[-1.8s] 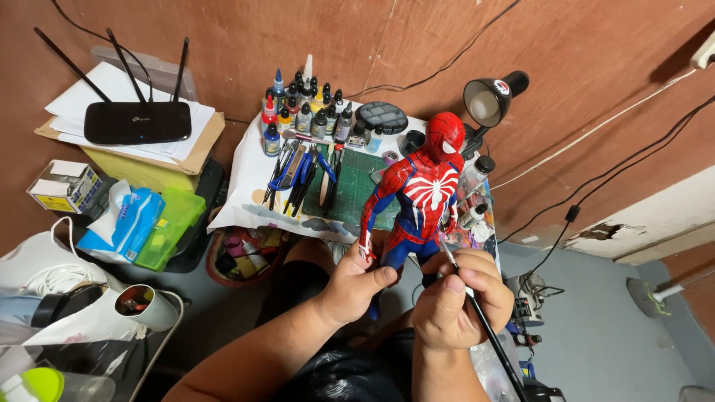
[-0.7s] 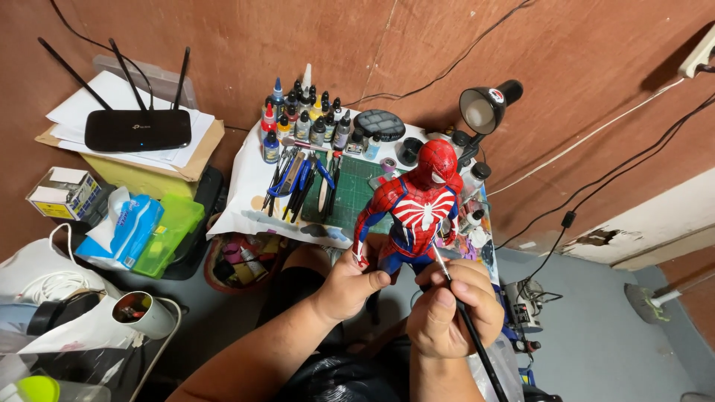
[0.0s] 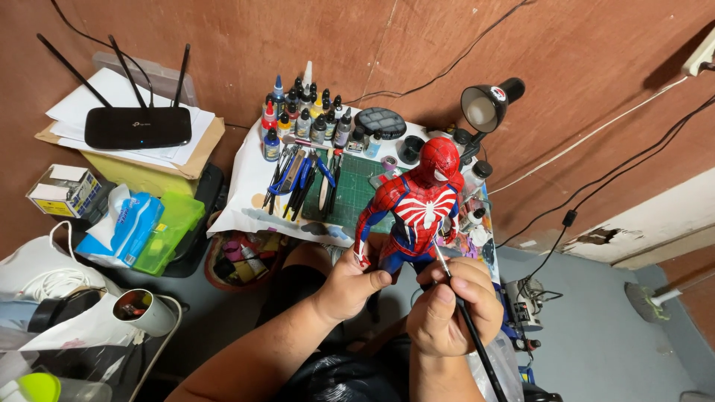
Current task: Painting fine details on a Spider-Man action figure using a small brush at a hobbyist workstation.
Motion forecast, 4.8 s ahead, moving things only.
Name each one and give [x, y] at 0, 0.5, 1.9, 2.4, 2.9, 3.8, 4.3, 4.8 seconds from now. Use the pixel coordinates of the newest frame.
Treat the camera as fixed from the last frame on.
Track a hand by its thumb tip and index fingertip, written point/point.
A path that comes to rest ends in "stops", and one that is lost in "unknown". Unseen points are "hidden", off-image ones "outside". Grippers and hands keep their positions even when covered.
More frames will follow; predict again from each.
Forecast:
Spider-Man action figure: [413, 230] [413, 231] [332, 198] [362, 223] [380, 232] [388, 260] [393, 267] [395, 263]
thin black paintbrush: [469, 324] [463, 324] [427, 182] [518, 233] [534, 307] [544, 334] [552, 337] [553, 335]
left hand: [391, 273]/[398, 244] [390, 274]/[394, 246] [315, 237]/[323, 230] [334, 253]/[347, 237] [353, 261]/[363, 255] [357, 275]/[371, 251] [364, 282]/[380, 257] [364, 282]/[373, 255]
right hand: [447, 288]/[454, 285] [441, 294]/[448, 289] [410, 182]/[409, 185] [492, 213]/[498, 208] [511, 295]/[510, 285] [525, 330]/[533, 321] [520, 324]/[525, 317] [517, 320]/[521, 312]

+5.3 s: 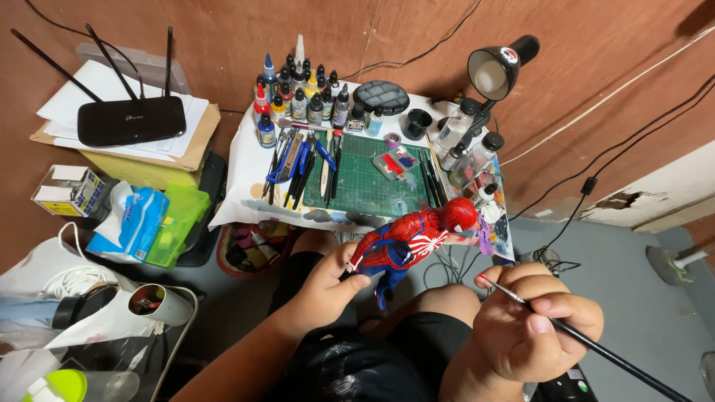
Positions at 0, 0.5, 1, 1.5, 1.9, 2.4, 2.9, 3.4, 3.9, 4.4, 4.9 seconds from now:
Spider-Man action figure: [403, 254] [403, 254] [403, 255] [402, 253] [402, 253] [392, 234] [385, 233] [386, 252] [395, 251] [384, 252] [380, 254]
thin black paintbrush: [581, 337] [581, 338] [578, 337] [570, 338] [576, 338] [576, 333] [574, 323] [565, 295] [571, 305] [576, 315] [574, 317]
left hand: [369, 277]/[372, 262] [367, 277]/[371, 262] [368, 278]/[372, 262] [369, 279]/[376, 255] [369, 278]/[374, 257] [364, 271]/[372, 252] [366, 273]/[369, 266] [374, 302]/[364, 285] [367, 290]/[372, 277] [356, 284]/[374, 275] [356, 284]/[377, 270]
right hand: [535, 319]/[541, 309] [533, 319]/[537, 309] [530, 318]/[535, 308] [523, 314]/[526, 305] [528, 316]/[532, 306] [533, 311]/[538, 305] [525, 299]/[529, 291] [516, 266]/[524, 263] [527, 279]/[533, 274] [535, 293]/[540, 286] [533, 295]/[537, 290]

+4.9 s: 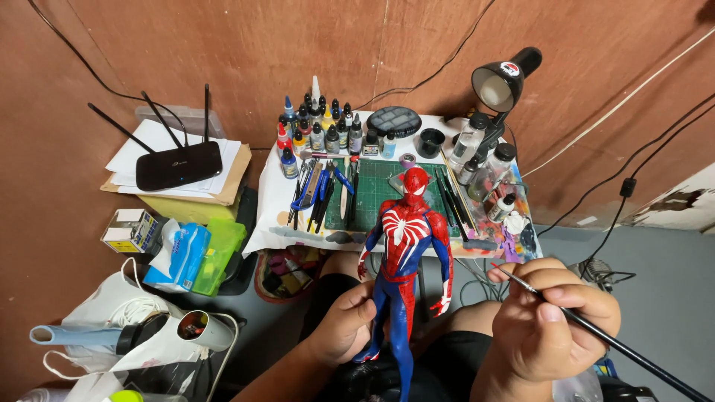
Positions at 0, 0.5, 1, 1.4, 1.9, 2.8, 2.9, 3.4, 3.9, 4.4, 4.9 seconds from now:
Spider-Man action figure: [398, 274] [392, 273] [385, 275] [396, 290] [405, 298] [406, 301] stops
thin black paintbrush: [592, 328] [593, 331] [594, 330] [561, 264] [559, 284] [547, 297] stops
left hand: [375, 304]/[397, 290] [369, 302]/[392, 295] [370, 305]/[384, 314] [369, 315]/[394, 318] [372, 320]/[400, 313] [372, 323]/[399, 319] [372, 323]/[400, 319] [374, 322]/[399, 319] [372, 323]/[395, 325] stops
right hand: [546, 307]/[551, 301] [546, 310]/[550, 302] [543, 304]/[546, 298] [514, 248]/[515, 241] [513, 264]/[520, 257] [499, 271]/[501, 266] stops

